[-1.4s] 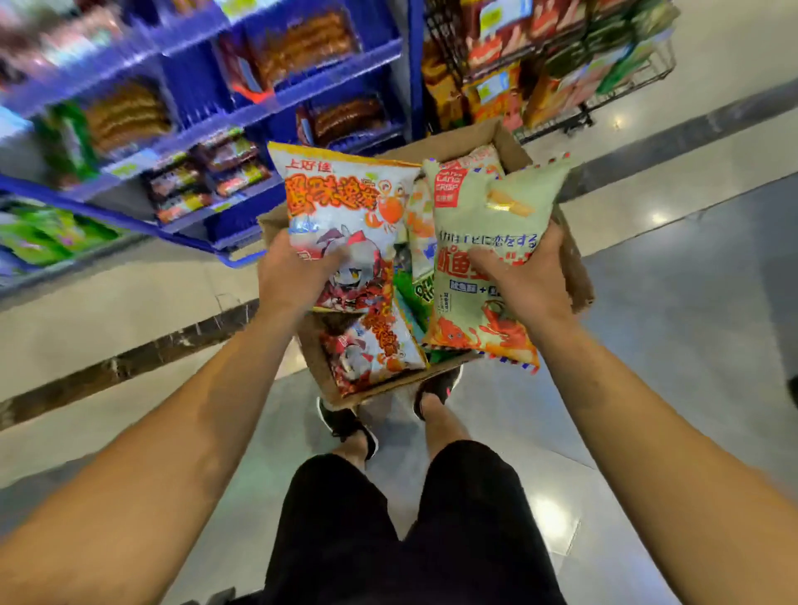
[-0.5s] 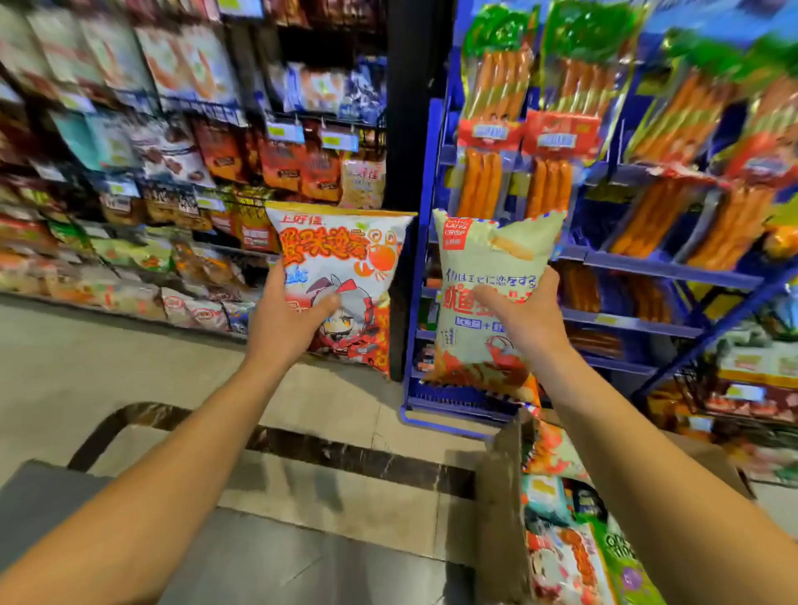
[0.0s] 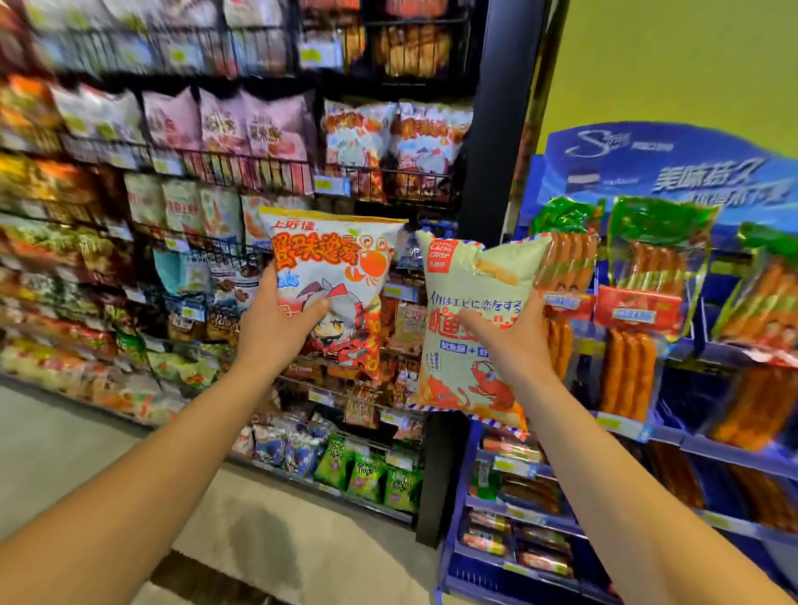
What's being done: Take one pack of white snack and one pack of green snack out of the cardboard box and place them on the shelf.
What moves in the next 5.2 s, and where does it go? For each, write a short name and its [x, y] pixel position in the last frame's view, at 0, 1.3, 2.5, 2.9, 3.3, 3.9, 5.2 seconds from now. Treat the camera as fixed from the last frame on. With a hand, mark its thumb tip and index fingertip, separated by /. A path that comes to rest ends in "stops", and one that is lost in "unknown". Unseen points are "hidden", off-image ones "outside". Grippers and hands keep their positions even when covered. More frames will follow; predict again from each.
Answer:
white and orange crab snack bag: [330, 287] [425, 118] [415, 141] [413, 147] [402, 145] [402, 145] hidden
pale green Lang Lang Crisp bag: [476, 327] [418, 207] [414, 207] [407, 216] [392, 239] [240, 280] [35, 192]
left hand: [328, 295]/[274, 256] [420, 143]/[393, 112] [428, 159]/[435, 112] [429, 164]/[437, 122] [380, 179]/[383, 154] [240, 316]/[237, 276] [9, 246]/[6, 220]
right hand: [459, 312]/[509, 286] [416, 209]/[462, 190] [410, 211]/[456, 190] [405, 221]/[449, 203] [389, 241]/[436, 231] [251, 279]/[292, 269] [44, 199]/[74, 177]

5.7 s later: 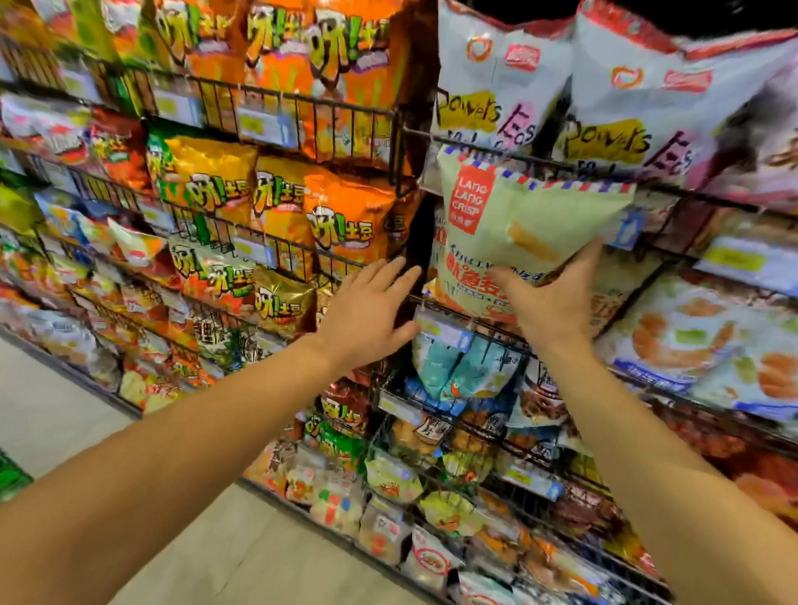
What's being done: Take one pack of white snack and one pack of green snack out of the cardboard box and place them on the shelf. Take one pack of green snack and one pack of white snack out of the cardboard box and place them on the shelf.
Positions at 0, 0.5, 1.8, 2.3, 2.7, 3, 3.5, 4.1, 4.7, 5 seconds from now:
pale green Lang Lang Crisp bag: [517, 243] [465, 255] [442, 252] [441, 254] [447, 269] hidden hidden hidden hidden hidden
left hand: [419, 319]/[415, 260] [399, 332]/[407, 282] [394, 343]/[404, 285] [395, 339]/[404, 284] [478, 486]/[498, 426] outside unknown
right hand: [492, 268]/[565, 223] [455, 282]/[513, 250] [437, 293]/[447, 243] [434, 293]/[454, 239] [501, 548]/[540, 480] outside unknown

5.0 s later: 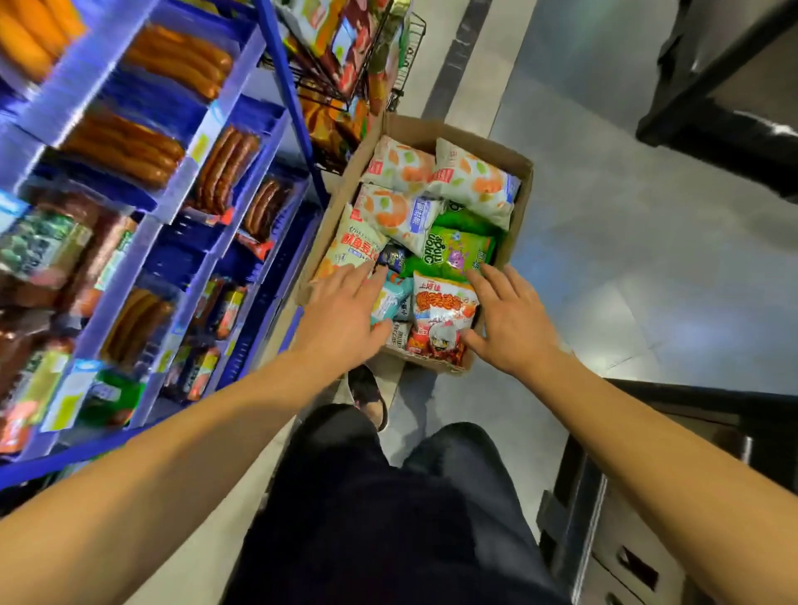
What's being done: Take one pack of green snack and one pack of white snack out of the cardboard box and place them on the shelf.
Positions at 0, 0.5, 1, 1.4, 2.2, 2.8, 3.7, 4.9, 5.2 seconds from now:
white and orange crab snack bag: [441, 317] [441, 317] [434, 311] [439, 294] [429, 250] [448, 250] [276, 568] hidden hidden
pale green Lang Lang Crisp bag: [350, 247] [350, 247] [350, 247] [350, 247] [359, 251] [359, 248] outside hidden hidden
left hand: [389, 320]/[378, 267] [417, 297]/[398, 275] [417, 303]/[397, 287] [439, 311]/[419, 283] [360, 243]/[338, 231] [366, 248]/[346, 237] outside unknown
right hand: [459, 328]/[472, 267] [459, 308]/[459, 271] [437, 324]/[438, 276] [441, 292]/[438, 262] [425, 254]/[440, 242] [441, 256]/[463, 247] [275, 579]/[270, 477] unknown

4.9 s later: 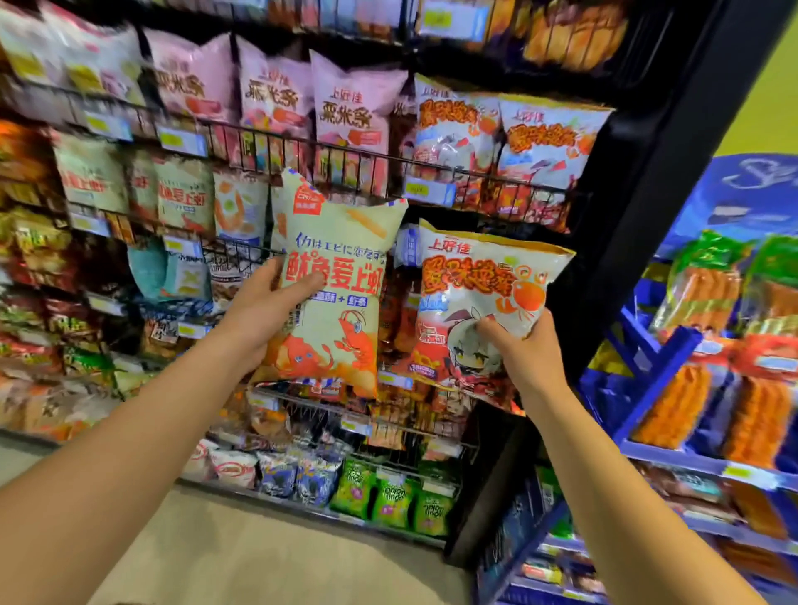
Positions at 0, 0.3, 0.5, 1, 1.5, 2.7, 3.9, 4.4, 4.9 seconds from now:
white and orange crab snack bag: [480, 314] [503, 213] [501, 148] [463, 94] [462, 104] [453, 96] [448, 102] [451, 104] [444, 108]
pale green Lang Lang Crisp bag: [330, 287] [353, 220] [355, 189] [348, 141] [351, 138] [348, 138] [355, 143] stops
left hand: [324, 273]/[311, 260] [343, 202]/[329, 197] [345, 175]/[335, 169] [335, 135]/[329, 123] [336, 137]/[334, 125] [331, 136]/[328, 123] [343, 142]/[339, 131] stops
right hand: [477, 318]/[497, 297] [499, 221]/[522, 202] [496, 158]/[522, 143] [461, 109]/[489, 80] [453, 119]/[485, 96] [449, 143]/[436, 70] [425, 131]/[474, 101] [434, 140]/[479, 111] [424, 139]/[475, 117]

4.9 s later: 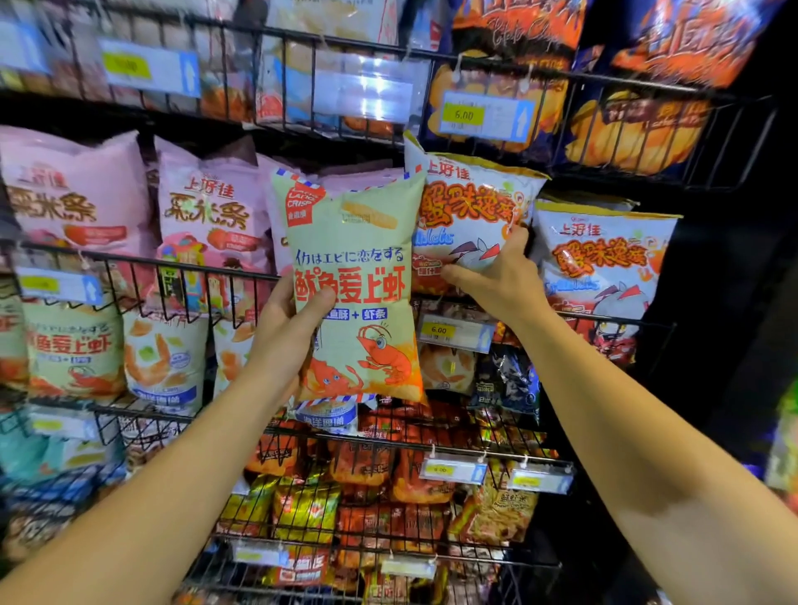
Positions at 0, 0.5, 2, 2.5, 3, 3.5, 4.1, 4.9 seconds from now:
pale green Lang Lang Crisp bag: [352, 287] [351, 284] [320, 264] [335, 270] [345, 269] [341, 269] [334, 348] outside
left hand: [328, 287]/[321, 263] [326, 285]/[319, 263] [293, 269]/[291, 251] [320, 267]/[305, 251] [318, 271]/[310, 253] [323, 272]/[312, 256] [326, 345]/[297, 307] outside/[81, 496]
right hand: [446, 266]/[508, 229] [474, 272]/[533, 207] [423, 262]/[439, 190] [462, 245]/[528, 203] [458, 257]/[507, 245] [451, 268]/[505, 252] [428, 325]/[471, 300] [80, 575]/[190, 477]

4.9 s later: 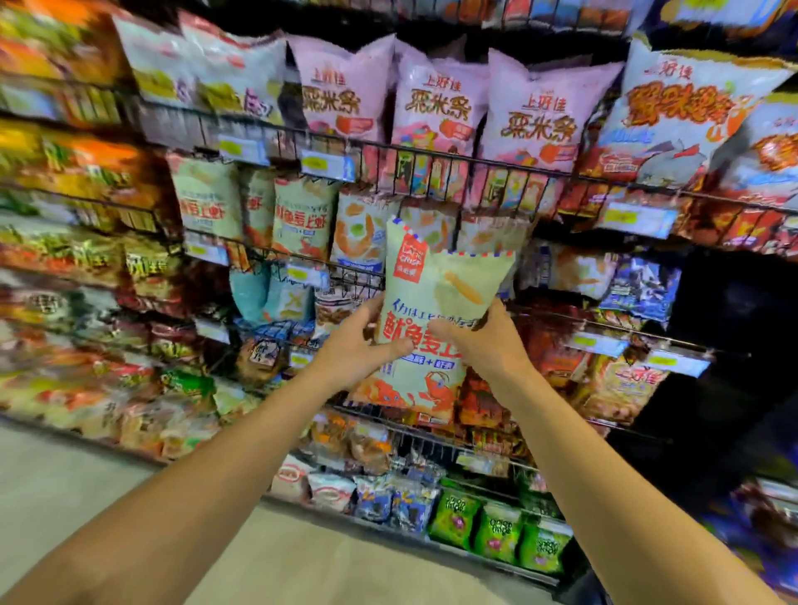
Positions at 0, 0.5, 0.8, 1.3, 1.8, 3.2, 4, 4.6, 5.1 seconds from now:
pale green Lang Lang Crisp bag: [430, 324] [288, 241] [263, 192] [244, 177] [265, 207] [238, 197] hidden hidden hidden
left hand: [415, 336]/[391, 291] [239, 288]/[229, 248] [228, 260]/[218, 226] [238, 257]/[237, 241] [235, 261]/[240, 242] [282, 234]/[290, 201] [599, 200]/[610, 145] [649, 134]/[643, 56] [656, 143]/[641, 63]
right hand: [422, 319]/[455, 289] [296, 254]/[338, 231] [269, 215]/[304, 190] [248, 203]/[285, 176] [268, 224]/[299, 216] [329, 250]/[353, 219] [691, 212]/[748, 160] [681, 141]/[747, 89] [685, 147]/[757, 85]

